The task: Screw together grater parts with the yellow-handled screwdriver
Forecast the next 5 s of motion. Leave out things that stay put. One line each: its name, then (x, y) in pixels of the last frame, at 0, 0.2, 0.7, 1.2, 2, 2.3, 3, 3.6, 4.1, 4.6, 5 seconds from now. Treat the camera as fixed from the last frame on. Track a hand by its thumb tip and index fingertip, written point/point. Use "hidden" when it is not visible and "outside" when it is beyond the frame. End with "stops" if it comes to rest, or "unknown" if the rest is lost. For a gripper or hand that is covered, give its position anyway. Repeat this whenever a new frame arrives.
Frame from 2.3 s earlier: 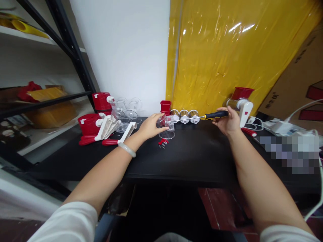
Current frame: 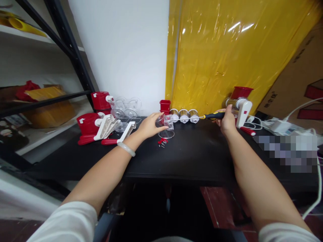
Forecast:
yellow and black screwdriver: (203, 118) (203, 118) (202, 117) (202, 118) (199, 118) (199, 118) (199, 126) stops
clear plastic grater housing: (165, 126) (166, 126) (165, 126) (165, 126) (163, 114) (162, 114) (163, 120) (165, 124) (166, 126) (160, 122) (160, 122)
small clear plastic cover: (170, 125) (171, 126) (171, 125) (171, 125) (169, 114) (168, 114) (169, 119) (168, 121) stops
left hand: (168, 128)/(165, 114) (168, 128)/(165, 114) (168, 128)/(165, 114) (168, 128)/(166, 113) (164, 122)/(163, 104) (162, 121)/(163, 105) (165, 125)/(164, 108) (167, 126)/(163, 112) (167, 127)/(165, 112) (176, 136)/(174, 135) (172, 143)/(171, 138)

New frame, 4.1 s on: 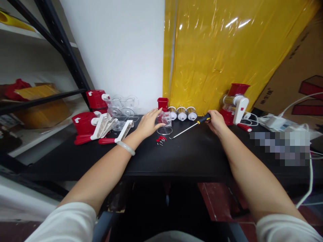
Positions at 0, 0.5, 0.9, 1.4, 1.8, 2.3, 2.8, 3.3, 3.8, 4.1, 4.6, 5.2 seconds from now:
yellow and black screwdriver: (195, 124) (195, 125) (195, 124) (195, 124) (196, 124) (198, 121) (201, 115) stops
clear plastic grater housing: (164, 124) (158, 120) (158, 120) (158, 120) (158, 120) (163, 122) stops
left hand: (165, 125)/(162, 110) (174, 134)/(172, 133) (170, 141)/(169, 136) (173, 141)/(170, 140) (168, 139)/(166, 139) (164, 121)/(161, 115) (163, 128)/(158, 110) (164, 130)/(160, 112) (165, 130)/(160, 113) (165, 130)/(160, 113) stops
right hand: (206, 110)/(210, 113) (206, 110)/(209, 113) (208, 109)/(210, 112) (208, 110)/(210, 111) (209, 110)/(210, 112) (214, 108)/(216, 111) (221, 105)/(223, 110) (222, 104)/(222, 110) (222, 103)/(222, 109) (220, 104)/(221, 107) (223, 101)/(222, 108) (218, 105)/(221, 109)

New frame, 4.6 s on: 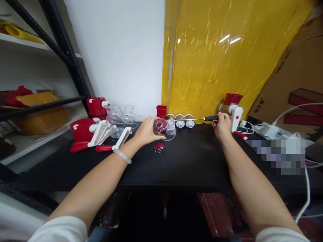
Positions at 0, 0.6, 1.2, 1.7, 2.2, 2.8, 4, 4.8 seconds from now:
right hand: (219, 110)/(219, 117) (214, 114)/(217, 117) (215, 113)/(216, 119) (213, 116)/(216, 118) (217, 114)/(216, 119) (219, 113)/(220, 118) unknown

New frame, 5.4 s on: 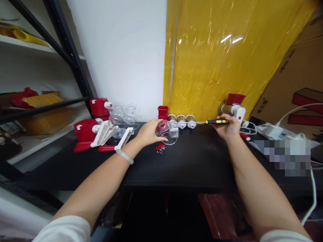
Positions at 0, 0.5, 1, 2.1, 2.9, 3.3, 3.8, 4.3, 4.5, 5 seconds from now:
right hand: (228, 113)/(224, 117) (224, 115)/(225, 117) (220, 112)/(220, 119) (225, 111)/(220, 119) (221, 115)/(223, 117) (221, 112)/(218, 117) (224, 110)/(221, 118) (220, 111)/(219, 117) (218, 114)/(220, 116) (218, 113)/(219, 118)

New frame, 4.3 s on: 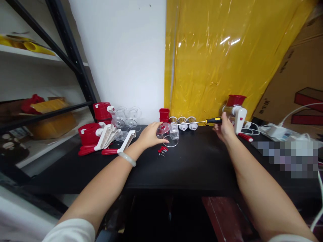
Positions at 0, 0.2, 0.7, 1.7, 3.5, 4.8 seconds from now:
small clear plastic cover: (175, 134) (175, 134) (175, 134) (175, 133) (173, 133) (177, 140)
left hand: (169, 143)/(164, 124) (169, 143)/(164, 124) (169, 143)/(165, 124) (169, 142)/(165, 122) (167, 141)/(164, 122) (162, 138)/(163, 117)
right hand: (221, 112)/(220, 119) (219, 116)/(221, 118) (219, 114)/(221, 119) (220, 114)/(222, 118) (219, 117)/(221, 119) (216, 120)/(218, 123)

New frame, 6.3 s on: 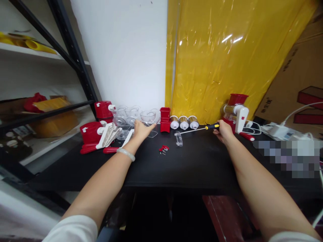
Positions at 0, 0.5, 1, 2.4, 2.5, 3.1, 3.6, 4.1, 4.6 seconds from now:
yellow and black screwdriver: (203, 128) (202, 129) (203, 129) (201, 128) (201, 128) (204, 126) (199, 130) (195, 133) (196, 132)
small clear plastic cover: (179, 139) (179, 139) (179, 139) (179, 139) (177, 138) (172, 136) (157, 135) hidden hidden
left hand: (156, 124)/(145, 120) (155, 121)/(151, 112) (152, 116)/(152, 113) (182, 148)/(177, 128) (182, 150)/(177, 129) (177, 144)/(173, 129) (161, 141)/(153, 134) (166, 138)/(163, 131) (171, 144)/(171, 144)
right hand: (217, 122)/(219, 123) (216, 121)/(218, 123) (216, 122)/(218, 123) (216, 120)/(218, 123) (215, 120)/(217, 123) (218, 120)/(220, 122) (213, 122)/(215, 124) (209, 123)/(211, 125) (210, 121)/(212, 124)

